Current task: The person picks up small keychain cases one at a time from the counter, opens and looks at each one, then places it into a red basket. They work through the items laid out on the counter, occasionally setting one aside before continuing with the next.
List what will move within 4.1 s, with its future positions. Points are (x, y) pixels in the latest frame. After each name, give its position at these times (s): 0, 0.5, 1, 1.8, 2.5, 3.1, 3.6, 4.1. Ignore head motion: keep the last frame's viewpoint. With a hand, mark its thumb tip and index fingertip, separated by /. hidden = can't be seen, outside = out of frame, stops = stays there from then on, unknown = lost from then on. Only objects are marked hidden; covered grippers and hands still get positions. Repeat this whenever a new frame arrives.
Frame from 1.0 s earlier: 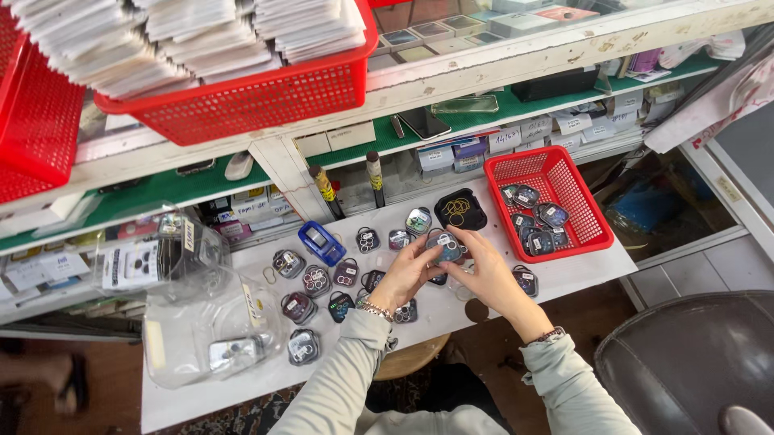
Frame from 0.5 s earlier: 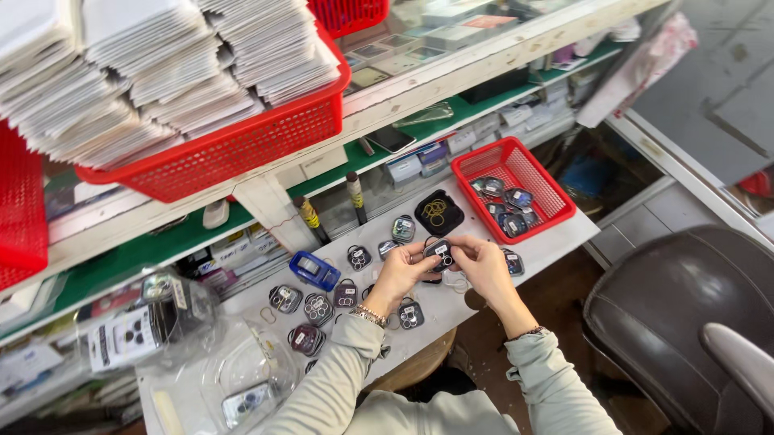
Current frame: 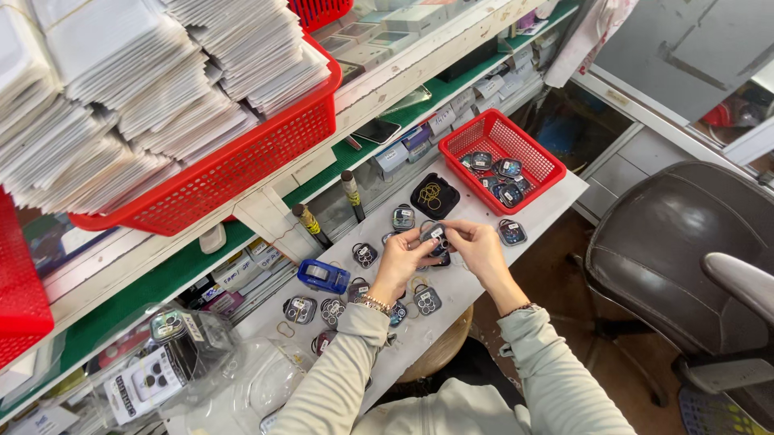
small dark keychain case with white label: (434, 238) (431, 229) (431, 243) (434, 246) (425, 255) (464, 253) (497, 203) (531, 179)
left hand: (434, 240)/(439, 230) (431, 232)/(437, 223) (433, 249)/(439, 238) (434, 255)/(441, 241) (425, 261)/(431, 251) (465, 259)/(471, 248) (498, 207)/(500, 198) (529, 181)/(530, 176)
right hand: (447, 230)/(440, 222) (446, 228)/(437, 216) (446, 241)/(440, 232) (447, 247)/(443, 235) (438, 253)/(433, 242) (479, 252)/(475, 240) (512, 200)/(505, 188) (550, 177)/(544, 170)

